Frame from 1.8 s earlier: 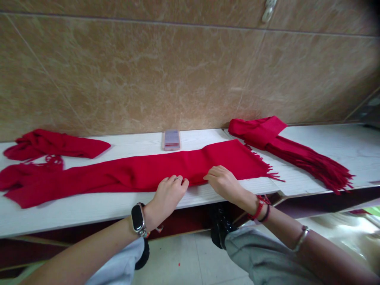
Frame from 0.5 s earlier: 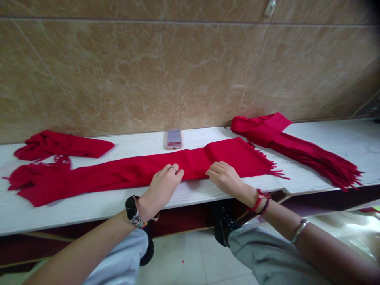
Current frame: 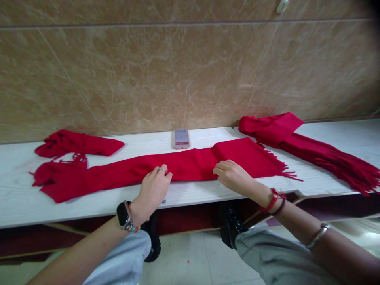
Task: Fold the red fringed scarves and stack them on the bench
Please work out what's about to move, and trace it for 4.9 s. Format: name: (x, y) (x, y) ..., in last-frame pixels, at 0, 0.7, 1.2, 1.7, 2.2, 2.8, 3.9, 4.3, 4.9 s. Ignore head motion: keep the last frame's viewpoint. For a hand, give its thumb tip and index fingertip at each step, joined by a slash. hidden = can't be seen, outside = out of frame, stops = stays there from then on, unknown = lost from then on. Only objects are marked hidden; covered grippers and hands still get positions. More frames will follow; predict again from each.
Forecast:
left hand: (162, 179)/(168, 178) (148, 178)/(153, 175) (121, 170)/(126, 166) (73, 158)/(68, 150) (74, 157)/(82, 150) (165, 175)/(173, 171) (159, 185)/(160, 186) (152, 180)/(158, 181) (170, 183)/(178, 175)
right hand: (216, 173)/(216, 178) (194, 176)/(197, 182) (194, 172)/(196, 178) (195, 175)/(196, 180) (195, 175)/(195, 180) (194, 175)/(193, 177) (189, 181)/(185, 182) stops

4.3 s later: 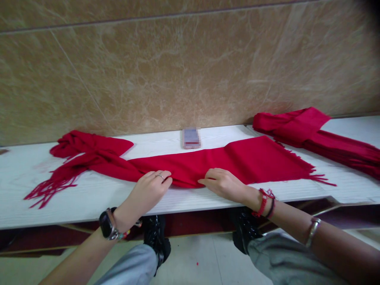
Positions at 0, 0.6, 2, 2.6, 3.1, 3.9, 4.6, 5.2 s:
left hand: (165, 181)/(170, 183) (183, 185)/(192, 177) (118, 165)/(121, 166) (144, 178)/(151, 175) (62, 156)/(68, 154) (146, 188)/(159, 181) (38, 179)/(51, 181) (137, 176)/(148, 173)
right hand: (203, 183)/(200, 184) (204, 183)/(202, 184) (205, 182)/(203, 184) (195, 186)/(193, 187) (194, 185)/(192, 190) (192, 187)/(191, 188) (195, 186)/(192, 191) (196, 187)/(192, 190)

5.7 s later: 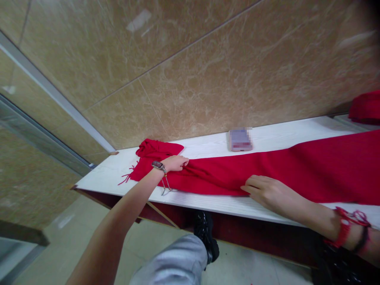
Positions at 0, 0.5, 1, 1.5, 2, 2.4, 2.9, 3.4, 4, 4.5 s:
red fringed scarf: (224, 174) (224, 175) (223, 175) (223, 176) (223, 176) (222, 176) (222, 177) (223, 176) (224, 176) (221, 167)
left hand: (181, 167)/(185, 168) (167, 163)/(168, 166) (158, 164)/(163, 164) (149, 170)/(155, 167) (142, 171)/(149, 168) (146, 169)/(150, 168) (137, 171)/(140, 170) (196, 190)/(204, 182) (193, 188)/(199, 186) (215, 181)/(221, 180)
right hand: (249, 189)/(244, 194) (249, 189)/(244, 193) (248, 190)/(242, 192) (247, 190)/(241, 191) (249, 190)/(242, 193) (249, 189)/(243, 193) (249, 190)/(243, 191) (248, 190)/(241, 188) (248, 189)/(238, 186) (238, 181)/(231, 178)

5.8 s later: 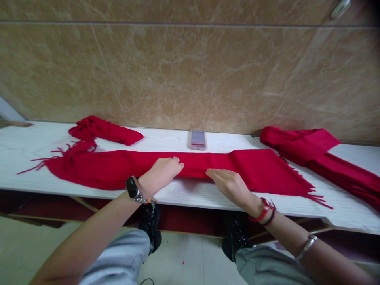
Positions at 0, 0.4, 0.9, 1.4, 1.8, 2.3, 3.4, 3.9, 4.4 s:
red fringed scarf: (179, 163) (178, 169) (178, 165) (179, 167) (179, 170) (178, 172) (178, 172) (177, 171) (177, 169)
left hand: (172, 169)/(178, 171) (168, 184)/(178, 183) (177, 182)/(183, 184) (181, 187)/(187, 187) (171, 190)/(187, 190) (183, 194)/(184, 176) (187, 164)/(185, 155) (184, 165)/(183, 156) (224, 159)/(220, 148)
right hand: (214, 178)/(204, 176) (213, 191)/(203, 187) (211, 184)/(211, 190) (206, 190)/(205, 191) (208, 191)/(201, 192) (195, 182)/(190, 175) (188, 165)/(189, 154) (251, 159)/(247, 152) (228, 151)/(225, 142)

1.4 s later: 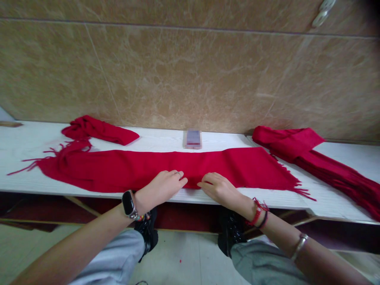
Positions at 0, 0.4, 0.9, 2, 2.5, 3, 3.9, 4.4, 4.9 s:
left hand: (177, 185)/(182, 184) (167, 188)/(182, 187) (179, 191)/(179, 174) (182, 163)/(181, 154) (179, 163)/(179, 154) (218, 157)/(214, 147) (209, 167)/(205, 155) (186, 173)/(188, 162) (176, 187)/(185, 181)
right hand: (200, 186)/(200, 188) (203, 188)/(196, 189) (190, 179)/(185, 173) (184, 163)/(184, 153) (243, 157)/(240, 151) (221, 149)/(219, 141) (219, 164)/(217, 151) (212, 176)/(208, 163) (207, 184)/(192, 180)

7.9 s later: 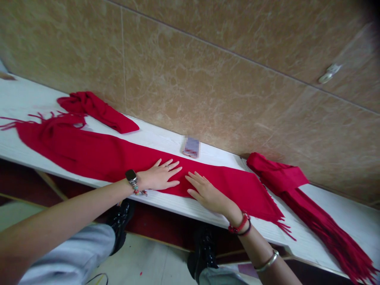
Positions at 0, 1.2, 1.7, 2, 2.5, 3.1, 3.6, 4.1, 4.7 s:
left hand: (179, 184)/(183, 169) (180, 187)/(183, 167) (183, 189)/(189, 191) (185, 187)/(187, 191) (182, 190)/(191, 195) (174, 176)/(172, 176) (187, 194)/(184, 169) (187, 195)/(179, 167) (184, 191)/(189, 192)
right hand: (188, 191)/(183, 178) (219, 181)/(218, 170) (208, 197)/(202, 195) (208, 197)/(204, 198) (206, 200)/(201, 201) (217, 207)/(200, 201) (195, 184)/(194, 171) (214, 177)/(211, 168) (207, 195)/(203, 196)

